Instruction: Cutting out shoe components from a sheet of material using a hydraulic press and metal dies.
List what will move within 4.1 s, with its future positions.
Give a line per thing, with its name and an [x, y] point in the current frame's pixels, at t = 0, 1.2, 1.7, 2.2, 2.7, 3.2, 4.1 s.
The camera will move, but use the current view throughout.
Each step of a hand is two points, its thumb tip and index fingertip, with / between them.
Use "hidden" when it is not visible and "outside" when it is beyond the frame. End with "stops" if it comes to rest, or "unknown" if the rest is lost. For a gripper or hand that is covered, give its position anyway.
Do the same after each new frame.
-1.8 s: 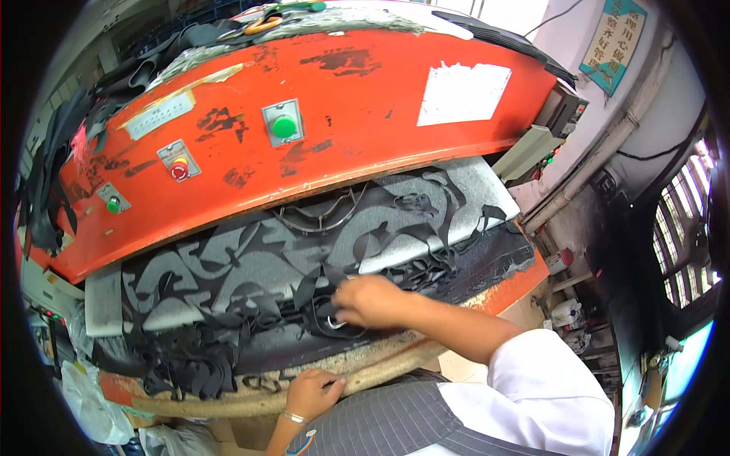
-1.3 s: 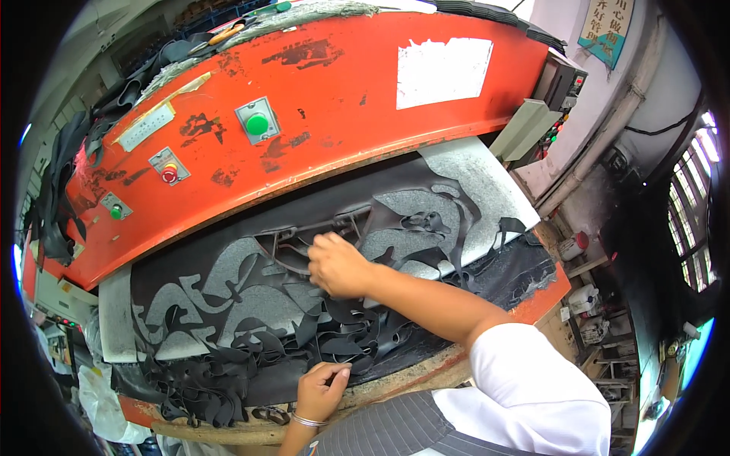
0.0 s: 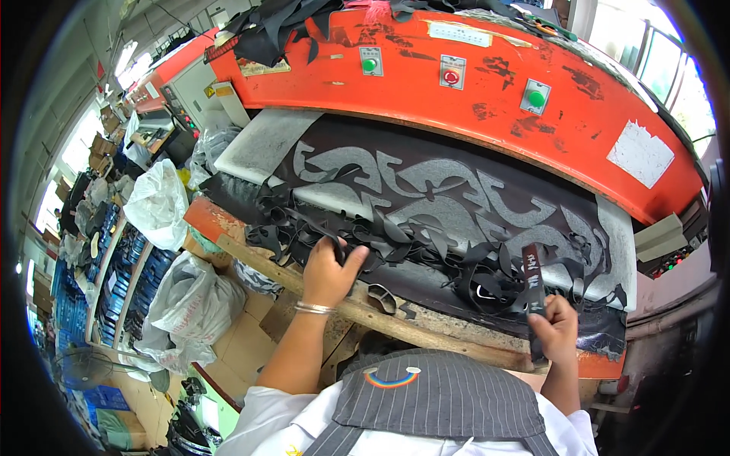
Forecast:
large curved metal cutting die: [533, 291] [509, 327] [510, 323] [511, 318] stops
small oval metal cutting die: [382, 299] [382, 299] [405, 299] [427, 299] [386, 300] [296, 181] [283, 162]
bunch of cut black leather pieces: [328, 242] [222, 335] outside outside hidden hidden hidden
left hand: [361, 251]/[346, 246] [208, 334]/[215, 333] outside [247, 377]/[250, 374] [295, 180]/[296, 168] [271, 221]/[279, 207] [269, 166]/[265, 144]
right hand: [530, 318]/[547, 321] [499, 302]/[511, 294] [419, 290]/[415, 263] [438, 310]/[430, 283] [383, 314]/[391, 294] [296, 193]/[306, 181] [295, 169]/[310, 142]

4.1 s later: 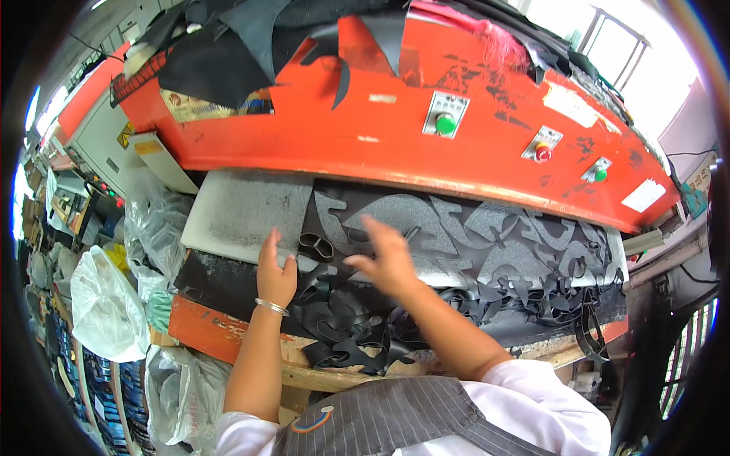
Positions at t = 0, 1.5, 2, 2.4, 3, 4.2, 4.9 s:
small oval metal cutting die: [316, 246] [322, 245] [405, 252] [459, 255] [515, 257] [572, 220] hidden
left hand: [294, 257]/[277, 225] [352, 370]/[340, 374] [327, 309]/[320, 279] [307, 323]/[302, 308] [440, 286]/[433, 272] [446, 316]/[434, 300] [429, 156]/[418, 158]
right hand: [351, 260]/[367, 218] [321, 240]/[329, 241] [289, 220]/[296, 217] [374, 290]/[385, 280] [521, 266]/[517, 247] [570, 229]/[574, 217] [582, 193]/[589, 180]

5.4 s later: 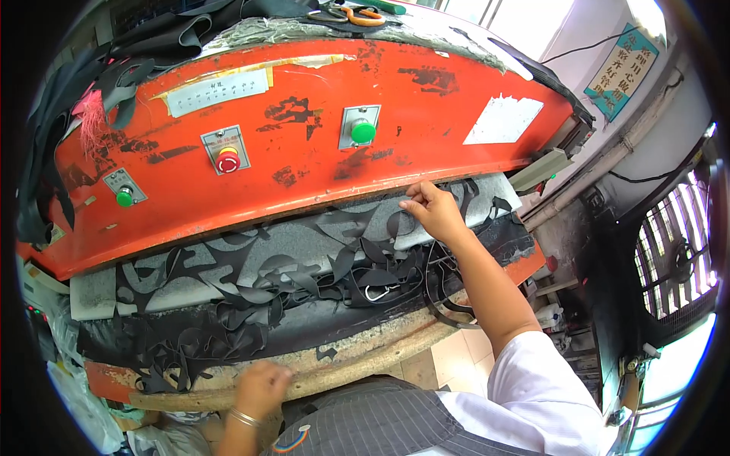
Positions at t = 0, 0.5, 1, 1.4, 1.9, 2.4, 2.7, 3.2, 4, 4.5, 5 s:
small oval metal cutting die: hidden [405, 182] [373, 172] [356, 184] [351, 189] [376, 183] [387, 180] [402, 176] [342, 350] stops
black leather sheet: [302, 251] [302, 251] [302, 251] [302, 251] [302, 251] [302, 251] [302, 251] [302, 251] [295, 224] stops
left hand: [289, 376]/[286, 373] [300, 379]/[298, 379] [302, 375]/[295, 378] [301, 375]/[298, 378] [136, 178]/[144, 186] [310, 381]/[309, 379] [340, 386]/[335, 386] [347, 384]/[340, 384] [135, 233]/[123, 238] [131, 218]/[129, 231] [131, 258]/[126, 275]
right hand: [402, 205]/[412, 197] [412, 190]/[421, 178] [379, 186]/[379, 167] [362, 199]/[360, 178] [359, 130]/[372, 120] [403, 204]/[410, 202] [395, 201]/[400, 187] [400, 183]/[401, 165] [380, 190]/[396, 179] [404, 173]/[400, 163] [426, 204]/[422, 194]

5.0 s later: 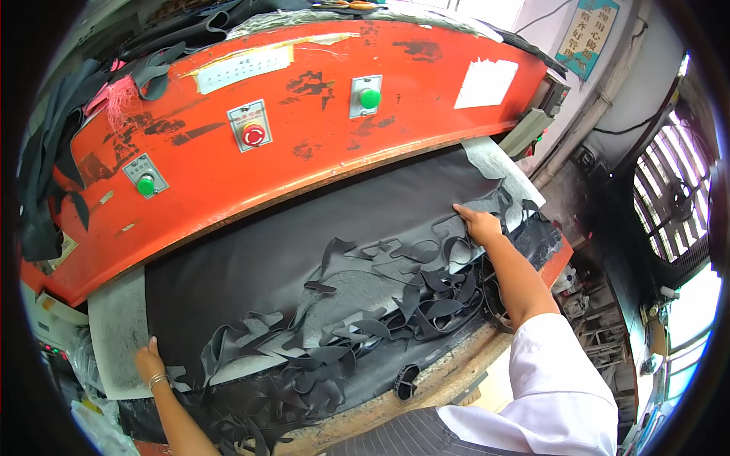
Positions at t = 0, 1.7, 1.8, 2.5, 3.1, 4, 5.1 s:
large curved metal cutting die: [493, 302] [528, 318] [529, 317] [435, 424] [171, 354] [194, 352] [184, 407]
black leather sheet: [319, 256] [326, 270] stops
left hand: [151, 336]/[150, 355] [338, 390]/[316, 371] [321, 392]/[296, 372] [213, 384]/[205, 362] [185, 368]/[176, 352] [165, 335]/[160, 313] [234, 386]/[235, 379]
right hand: [462, 217]/[456, 207] [512, 315]/[501, 316] [512, 315]/[503, 315] [438, 429]/[427, 423] [198, 376]/[194, 373] [242, 363]/[233, 333] [512, 164]/[531, 160]

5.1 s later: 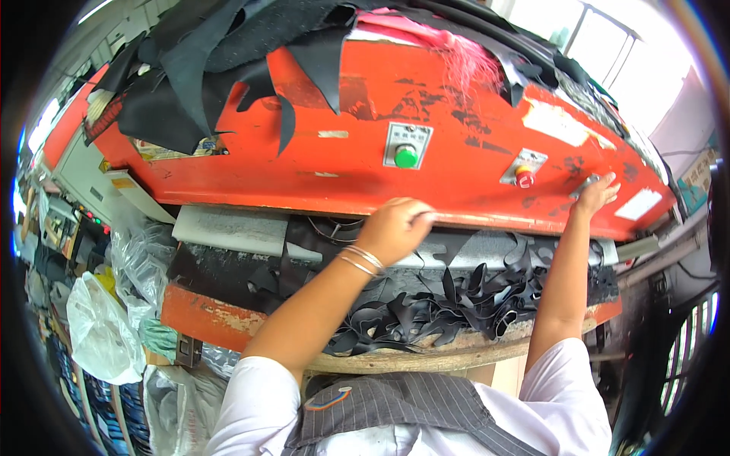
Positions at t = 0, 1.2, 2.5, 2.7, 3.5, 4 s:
large curved metal cutting die: [336, 228] [339, 200] [384, 184] [385, 182] [395, 189] hidden
left hand: [430, 215]/[428, 214] [336, 311]/[327, 312] [326, 195]/[327, 186] [326, 192]/[327, 185] [352, 173]/[347, 167] [421, 234]/[405, 242]
right hand: [609, 174]/[617, 185] [323, 209]/[313, 206] [419, 209]/[428, 186] [420, 219]/[430, 189] [529, 170]/[544, 163] [590, 162]/[602, 167]

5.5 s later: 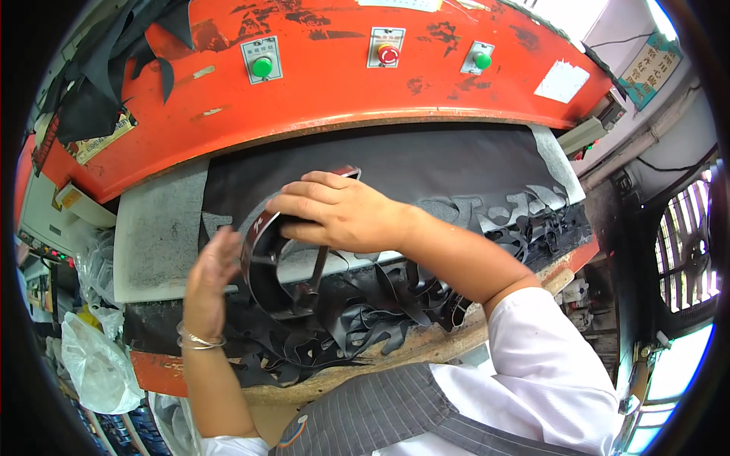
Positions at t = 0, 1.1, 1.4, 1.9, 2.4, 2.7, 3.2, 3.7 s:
large curved metal cutting die: [291, 251] [364, 192] [373, 188] [379, 195] [381, 204] stops
left hand: [216, 260]/[233, 236] [357, 233]/[324, 210] [356, 233]/[321, 207] [354, 235]/[322, 213] [342, 229]/[317, 210] [288, 168]/[286, 177] [423, 361]/[415, 362] [424, 360]/[416, 359]
right hand: [314, 234]/[287, 221] [414, 218]/[389, 191] [411, 213]/[410, 178] [415, 217]/[421, 200] [431, 203]/[450, 168] [539, 105]/[561, 98] [442, 363]/[434, 344] [444, 365]/[435, 351]

